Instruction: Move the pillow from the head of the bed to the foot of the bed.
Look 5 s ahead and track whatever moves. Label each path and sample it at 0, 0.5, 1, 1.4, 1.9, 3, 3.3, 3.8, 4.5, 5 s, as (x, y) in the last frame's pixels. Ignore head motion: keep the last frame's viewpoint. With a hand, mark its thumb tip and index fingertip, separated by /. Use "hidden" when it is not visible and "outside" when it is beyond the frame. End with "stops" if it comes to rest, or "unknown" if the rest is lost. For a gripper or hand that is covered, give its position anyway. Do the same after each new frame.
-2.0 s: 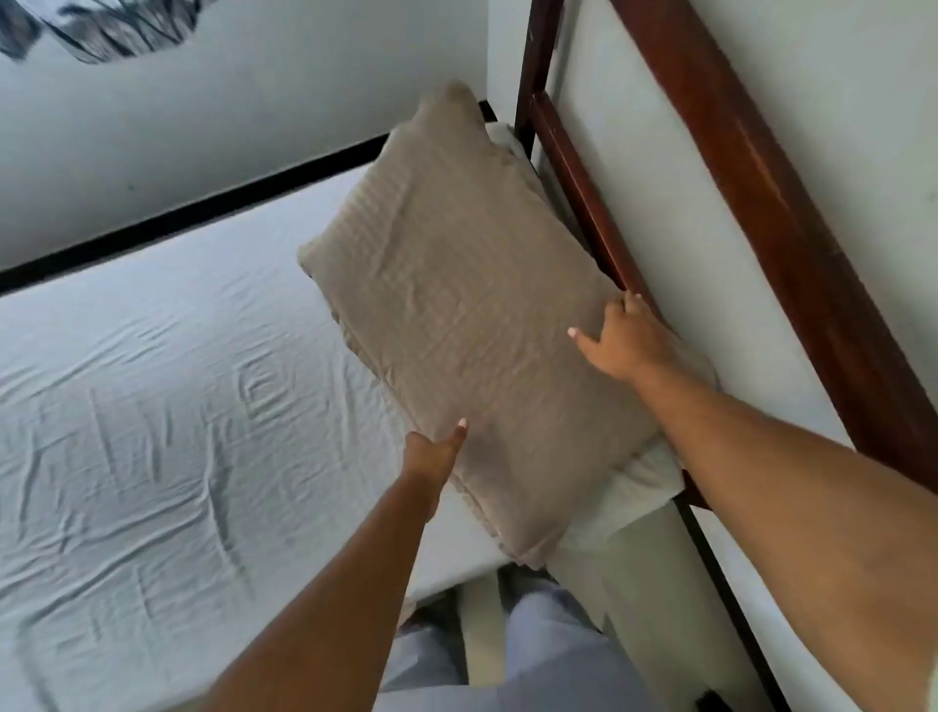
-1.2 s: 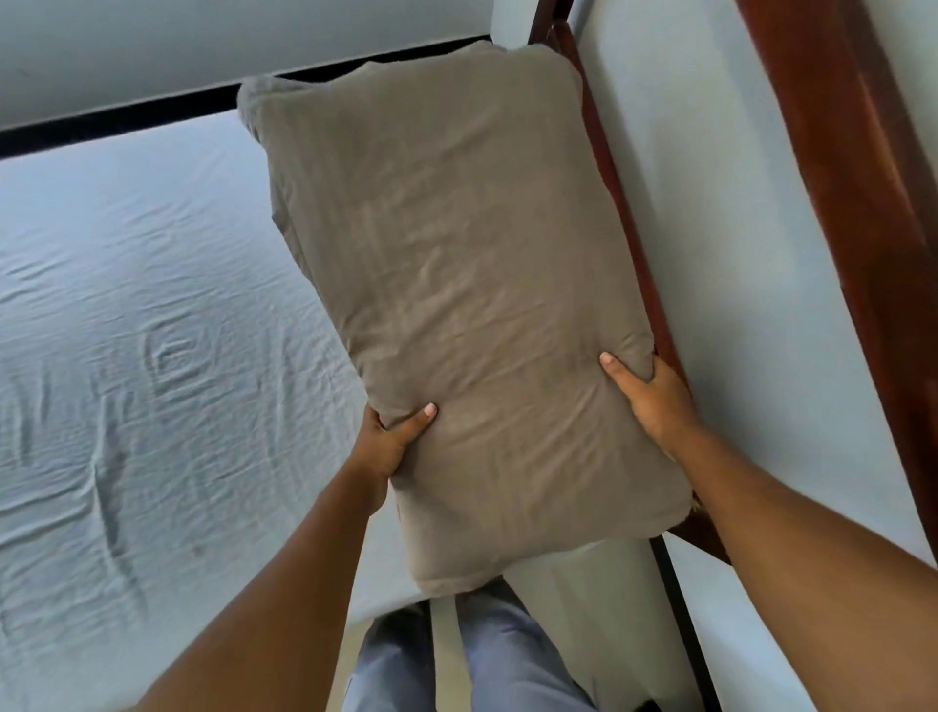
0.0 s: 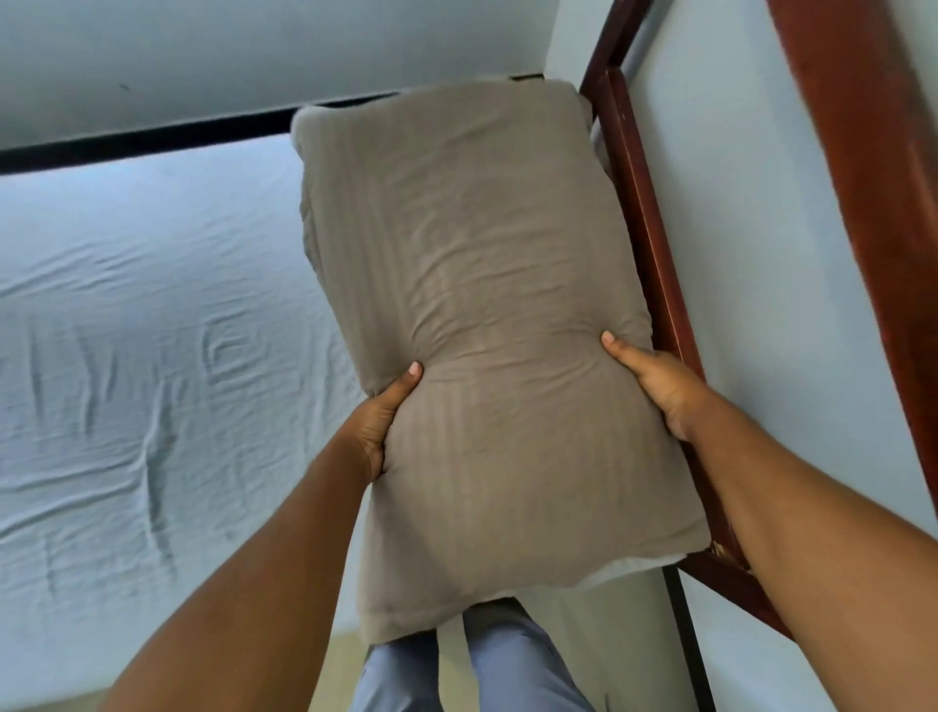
beige striped pillow: (495, 345) (344, 409) outside outside outside outside outside outside outside outside
left hand: (427, 371)/(427, 386) (177, 414)/(214, 413) outside outside outside outside outside outside outside outside
right hand: (602, 334)/(602, 349) (481, 365)/(485, 379) (46, 435)/(159, 425) outside/(8, 471) outside/(70, 435) outside outside outside outside outside

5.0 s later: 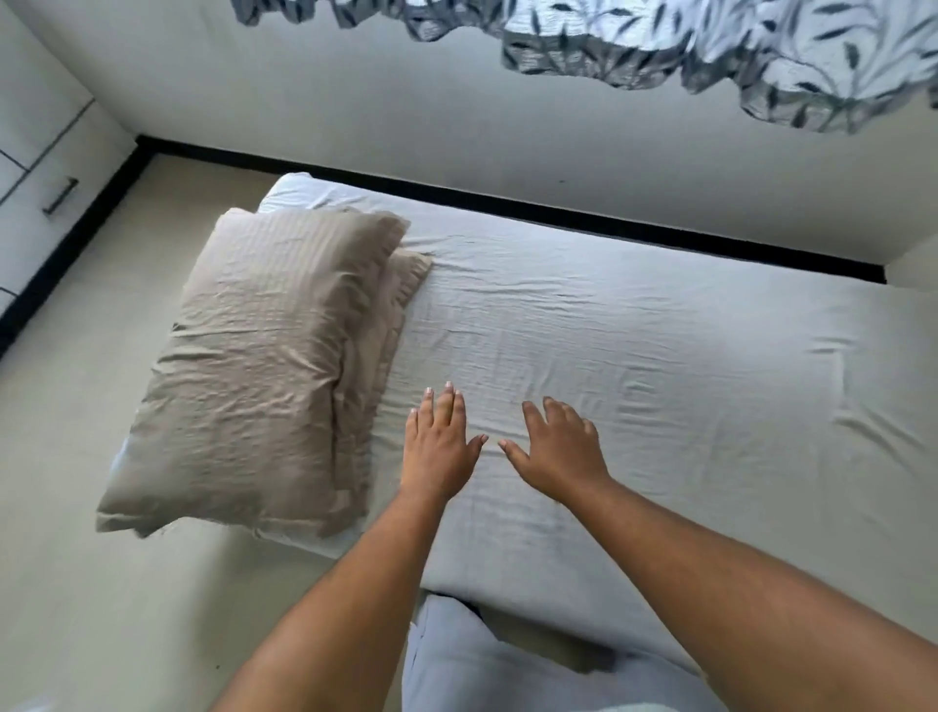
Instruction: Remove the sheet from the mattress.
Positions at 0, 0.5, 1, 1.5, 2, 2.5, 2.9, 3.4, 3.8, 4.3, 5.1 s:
light grey bed sheet: (616, 396) (616, 396) (616, 396) (616, 396) (827, 511) (842, 508) (848, 495) (809, 465) (809, 465) (809, 465) (787, 364)
left hand: (485, 430)/(455, 390) (801, 577)/(762, 504) outside outside (933, 680)/(906, 609) (927, 692)/(903, 623) outside/(907, 622) outside/(914, 580) (889, 501)/(894, 438) (860, 448)/(882, 389) (848, 438)/(874, 389)
right hand: (500, 437)/(528, 400) (833, 568)/(856, 536) outside outside outside outside outside outside outside (922, 387)/outside outside

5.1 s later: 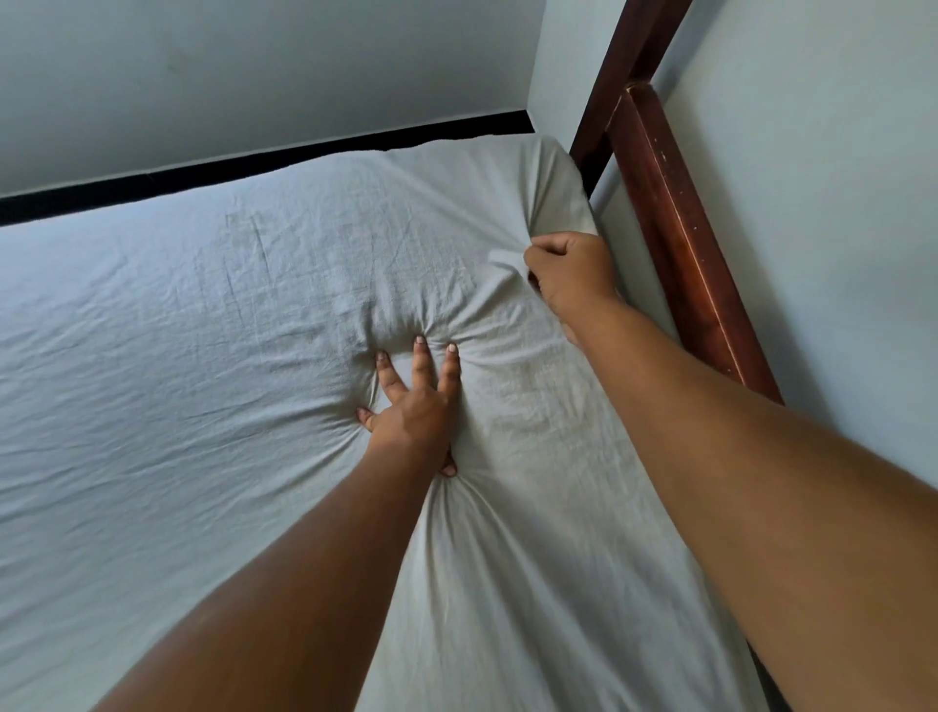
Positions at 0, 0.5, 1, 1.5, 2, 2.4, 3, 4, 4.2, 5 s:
light grey bed sheet: (176, 426) (184, 417) (171, 442) outside stops
left hand: (446, 453)/(453, 349) (445, 469)/(450, 361) (453, 464)/(446, 368) (460, 466)/(447, 364) outside/(350, 644) outside unknown
right hand: (528, 257)/(522, 246) (507, 387)/(506, 382) (539, 369)/(543, 365) (487, 491)/(517, 422) outside/(442, 626) outside unknown

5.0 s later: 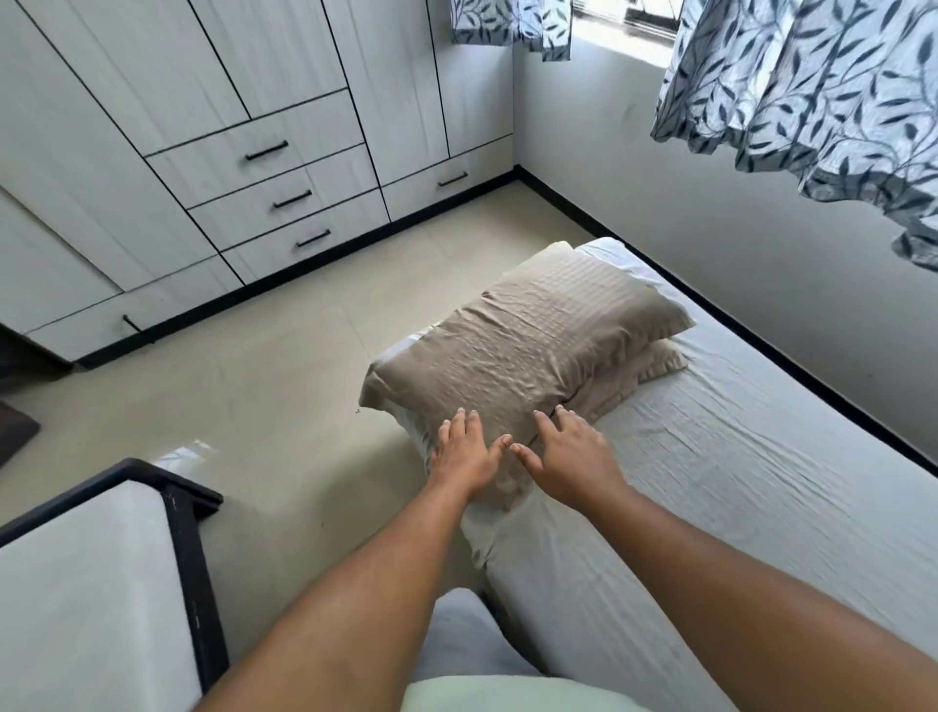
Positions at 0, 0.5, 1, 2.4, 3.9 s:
light grey bed sheet: (806, 514) (806, 514) (806, 514) (480, 366) (647, 506)
left hand: (507, 433)/(470, 410) (391, 348)/(368, 342) (374, 306)/(362, 300) (399, 326)/(393, 327) (415, 301)/(407, 302)
right hand: (514, 442)/(540, 409) (396, 349)/(421, 330) (369, 299)/(391, 296) (399, 349)/(396, 356) (420, 324)/(419, 322)

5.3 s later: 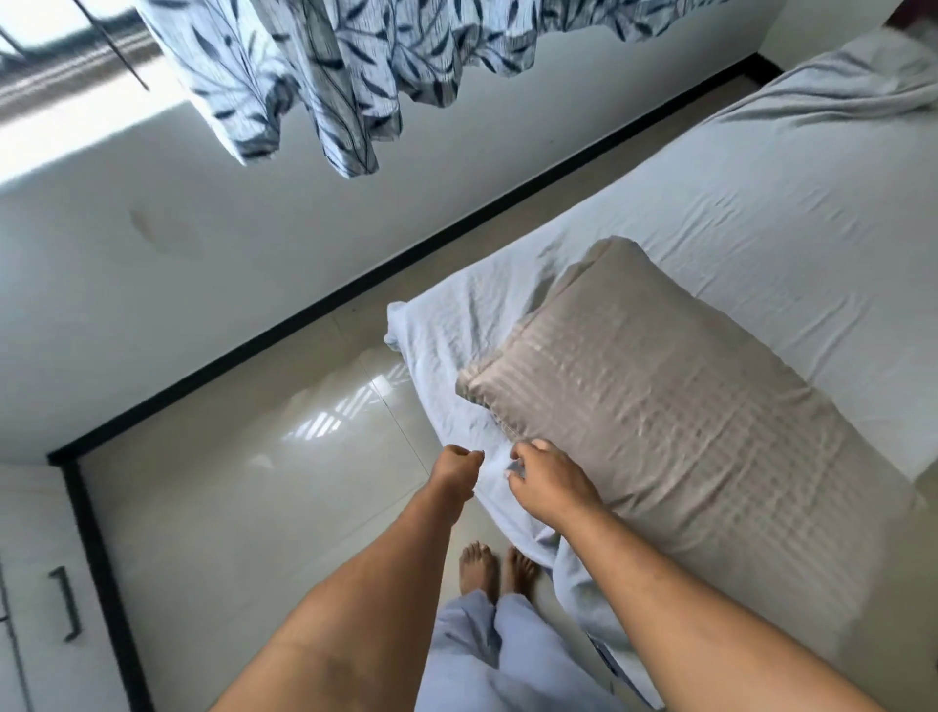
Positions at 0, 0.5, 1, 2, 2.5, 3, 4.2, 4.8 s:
light grey bed sheet: (791, 250) (791, 250) (791, 250) (746, 203) (787, 216) (793, 254) (776, 263) (776, 263)
left hand: (478, 451)/(476, 458) (438, 374)/(421, 390) (418, 330)/(409, 341) (495, 214)/(508, 240) (500, 232)/(506, 258) (484, 282)/(474, 274) (699, 578)/(662, 521) (776, 545)/(724, 507)
right hand: (510, 470)/(514, 455) (450, 390)/(458, 374) (439, 326)/(449, 319) (506, 287)/(505, 284) (497, 309)/(510, 309) (509, 338)/(538, 327) (759, 622)/(802, 608) (854, 584)/(890, 560)

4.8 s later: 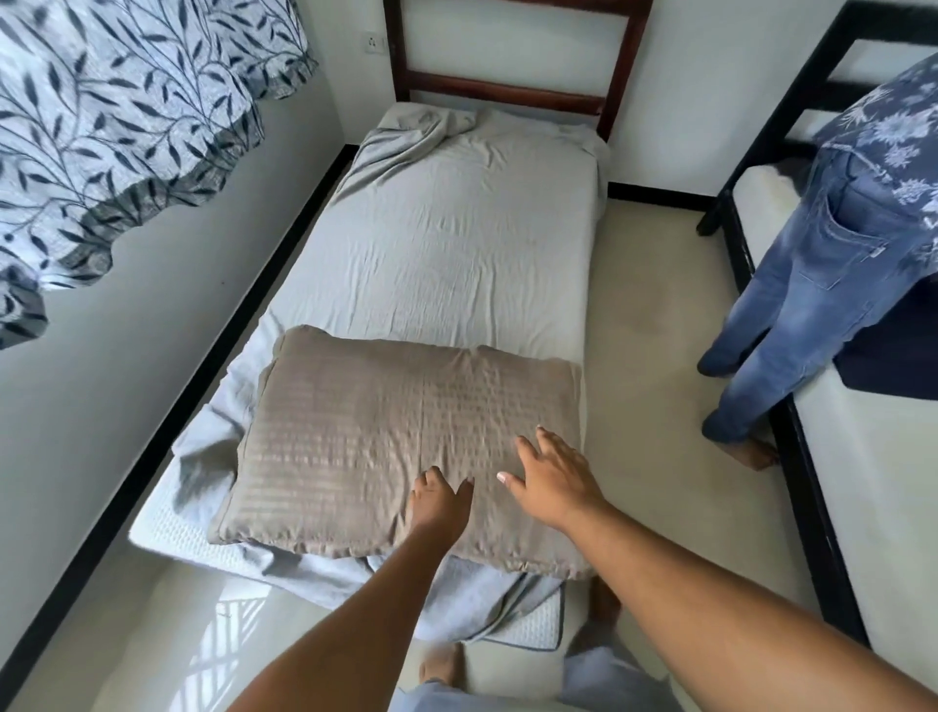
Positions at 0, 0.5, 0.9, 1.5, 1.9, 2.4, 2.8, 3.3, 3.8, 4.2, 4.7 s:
beige striped pillow: (410, 448) (410, 448) (410, 448) (426, 453) (442, 428) (463, 259) (484, 256) (468, 256) stops
beige striped pillow: hidden hidden hidden hidden hidden (429, 387) (429, 387) (429, 387) (421, 416) (414, 335) (459, 253)
left hand: (468, 477)/(438, 476) (511, 434)/(472, 454) (516, 461)/(498, 508) (465, 470)/(461, 533) (466, 385)/(454, 396) (485, 189)/(473, 188) (474, 244)/(475, 253) (479, 367)/(477, 398) (491, 435)/(481, 496) (471, 350)/(447, 394) (468, 354)/(448, 391)
right hand: (500, 467)/(522, 432) (557, 377)/(551, 349) (545, 376)/(532, 349) (493, 384)/(479, 346) (466, 363)/(468, 358) (483, 178)/(478, 210) (491, 229)/(483, 231) (486, 320)/(480, 318) (454, 395)/(460, 391) (425, 301)/(427, 305) (485, 226)/(505, 229)

